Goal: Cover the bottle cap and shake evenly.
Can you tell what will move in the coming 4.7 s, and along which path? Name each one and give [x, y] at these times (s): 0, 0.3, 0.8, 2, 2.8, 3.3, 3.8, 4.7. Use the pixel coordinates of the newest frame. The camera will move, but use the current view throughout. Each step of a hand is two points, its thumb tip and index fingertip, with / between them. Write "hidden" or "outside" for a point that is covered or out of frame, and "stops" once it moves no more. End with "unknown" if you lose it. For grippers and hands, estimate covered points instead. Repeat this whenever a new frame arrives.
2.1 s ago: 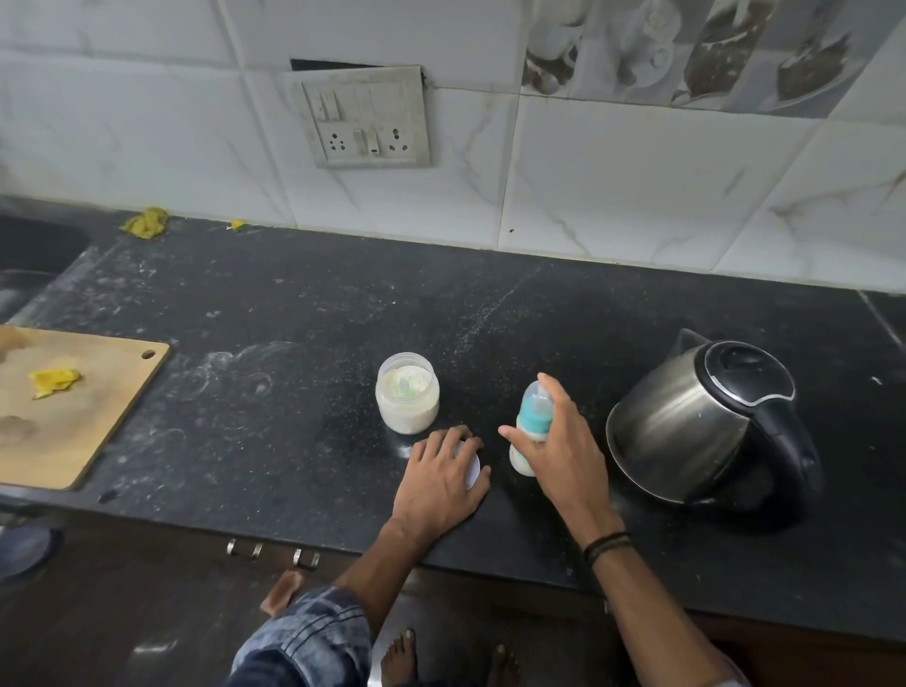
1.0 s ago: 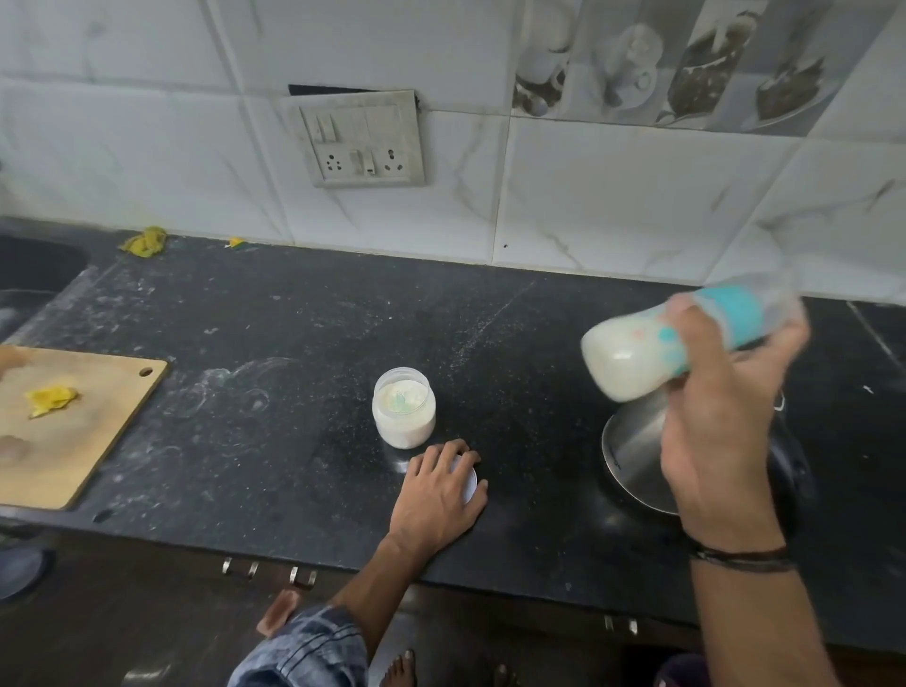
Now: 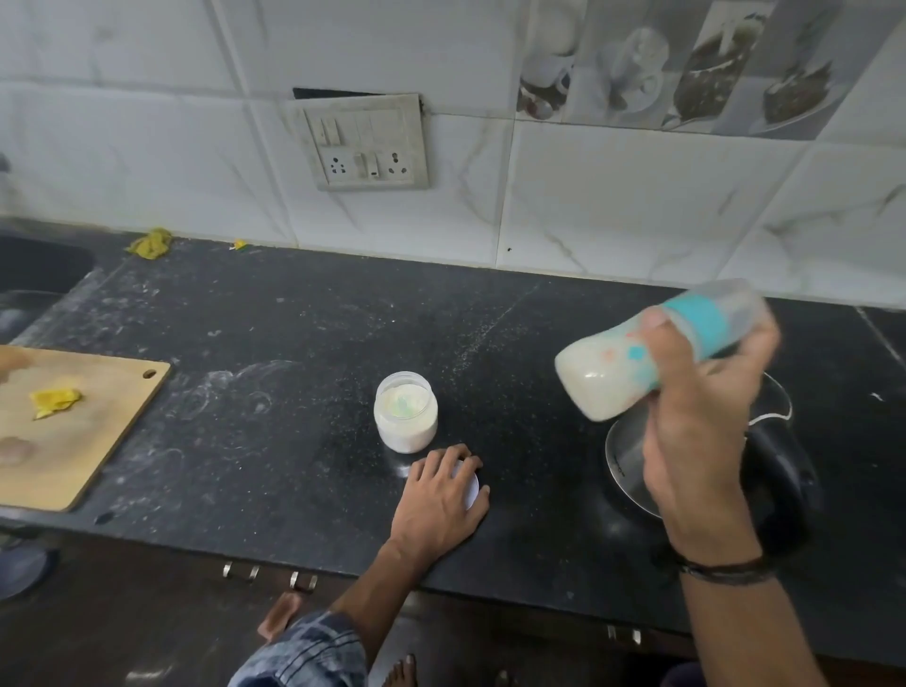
baby bottle with teal collar and clear cap: [658, 348] [676, 349] [667, 343] [695, 343] [686, 338] [654, 347] [613, 375] [618, 373]
right hand: [663, 307]/[726, 290] [678, 307]/[738, 293] [676, 301]/[734, 289] [706, 303]/[752, 293] [694, 291]/[740, 283] [663, 295]/[713, 273] [625, 317]/[674, 286] [624, 328]/[674, 292]

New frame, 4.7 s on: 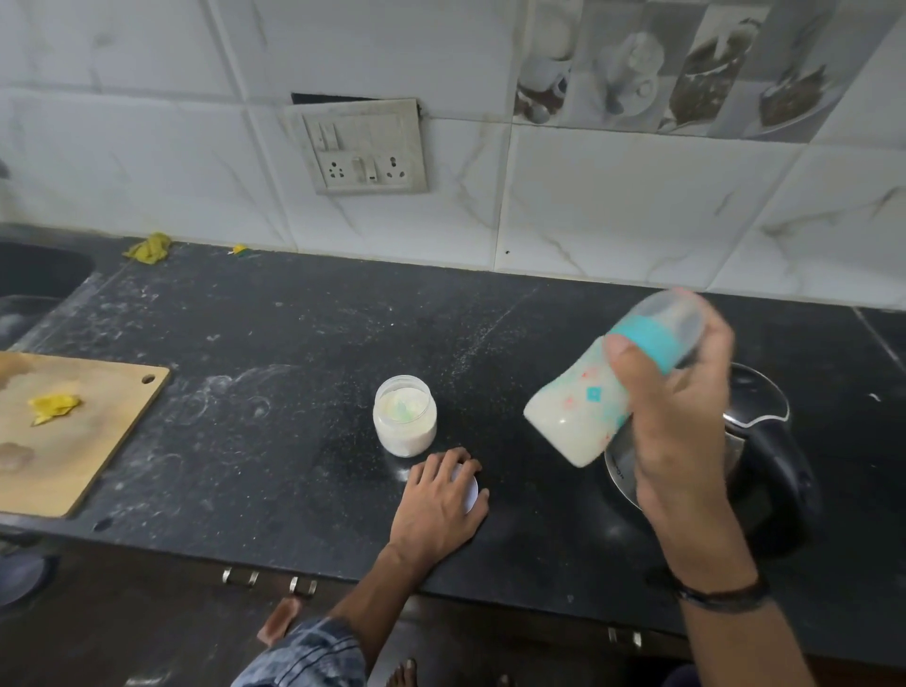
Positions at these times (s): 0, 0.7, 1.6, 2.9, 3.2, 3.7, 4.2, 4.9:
baby bottle with teal collar and clear cap: [616, 377] [670, 363] [662, 360] [630, 382] [634, 379] [610, 383] [632, 370] [643, 376]
right hand: [621, 332]/[671, 296] [682, 320]/[722, 311] [672, 313]/[705, 300] [630, 332]/[690, 299] [630, 329]/[693, 305] [617, 338]/[672, 304] [631, 325]/[693, 294] [647, 328]/[708, 305]

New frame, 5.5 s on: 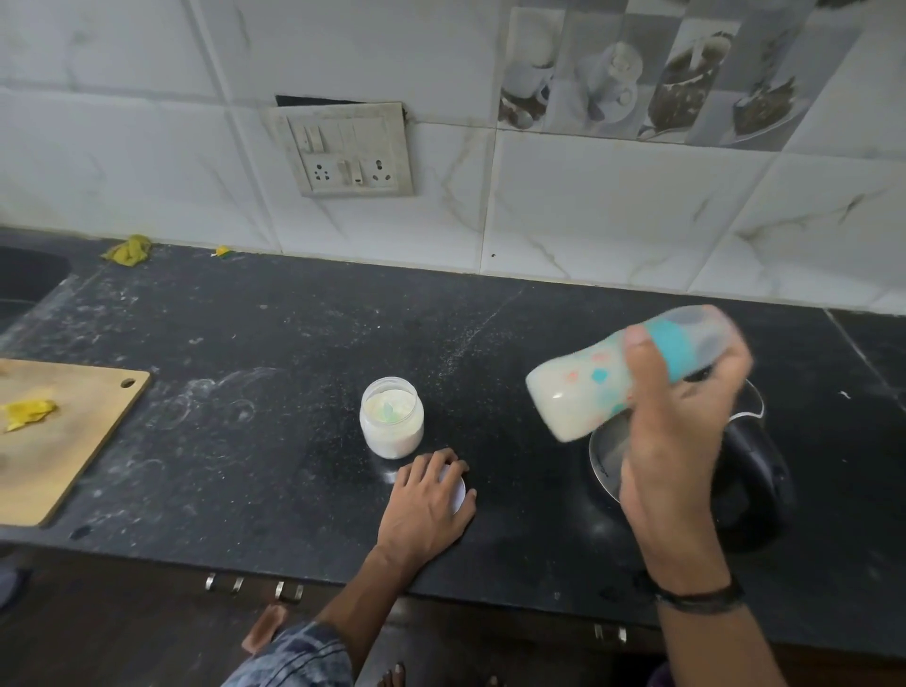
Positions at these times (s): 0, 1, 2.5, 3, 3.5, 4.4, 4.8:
baby bottle with teal collar and clear cap: [628, 371] [560, 396] [609, 378] [549, 402] [511, 415] [504, 414] [504, 414]
right hand: [630, 323]/[686, 310] [567, 348]/[616, 316] [607, 335]/[656, 321] [540, 370]/[590, 329] [486, 415]/[520, 362] [479, 442]/[536, 381] [490, 479]/[499, 467]

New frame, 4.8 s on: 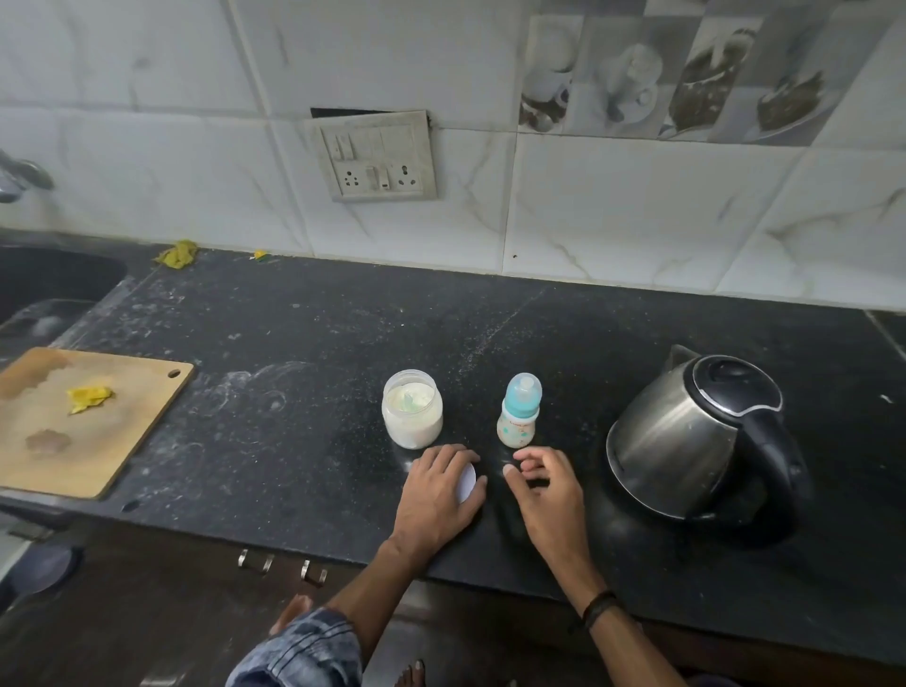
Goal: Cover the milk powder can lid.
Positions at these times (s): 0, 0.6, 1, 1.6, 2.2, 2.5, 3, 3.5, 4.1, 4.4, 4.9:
round pale lavender jar lid: [460, 482] [476, 474] [474, 465] [442, 401] [406, 387] stops
left hand: [483, 479]/[474, 461] [516, 502]/[495, 431] [513, 499]/[502, 421] [401, 411]/[380, 372] [428, 435]/[382, 377] [427, 428]/[414, 372] [429, 426]/[404, 377] stops
right hand: [505, 470]/[514, 458] [492, 445]/[469, 446] [478, 438]/[456, 435] [415, 419]/[446, 370] [397, 415]/[400, 353] [399, 416]/[401, 357] [389, 417]/[402, 360] [390, 413]/[414, 361] [385, 412]/[415, 353] [391, 413]/[411, 356] [393, 407]/[408, 356]

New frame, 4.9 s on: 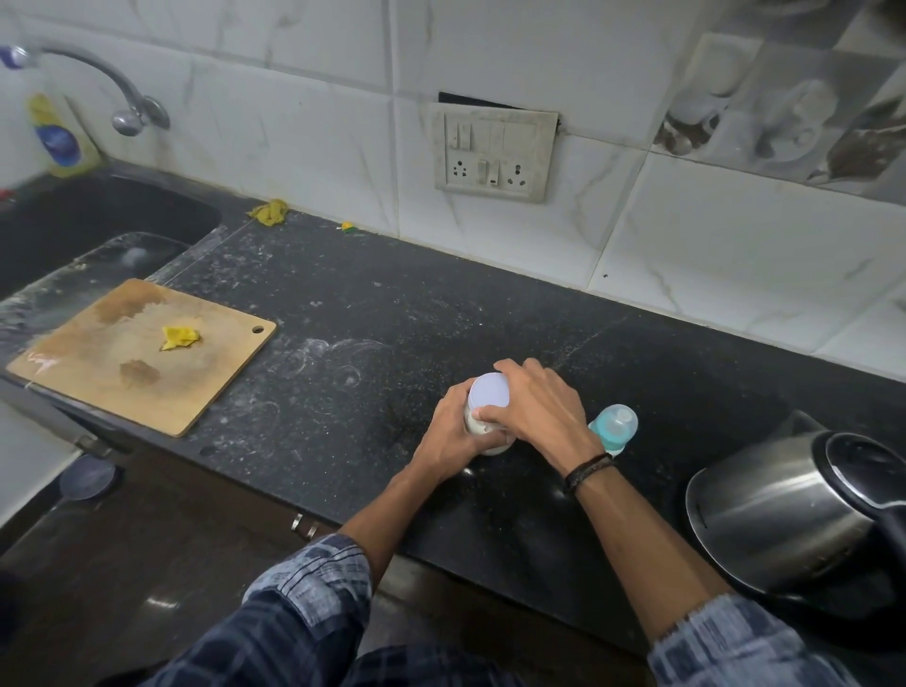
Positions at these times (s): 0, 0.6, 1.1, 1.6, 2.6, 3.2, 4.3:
left hand: [513, 434]/[487, 382] [513, 437]/[486, 384] [513, 438]/[495, 383] [514, 434]/[491, 381] [512, 434]/[491, 381] [511, 442]/[487, 380] [506, 454]/[472, 365]
right hand: [480, 411]/[500, 362] [478, 416]/[489, 364] [476, 420]/[504, 375] [471, 421]/[514, 380] [466, 409]/[496, 372] [460, 407]/[499, 367] [472, 398]/[525, 359]

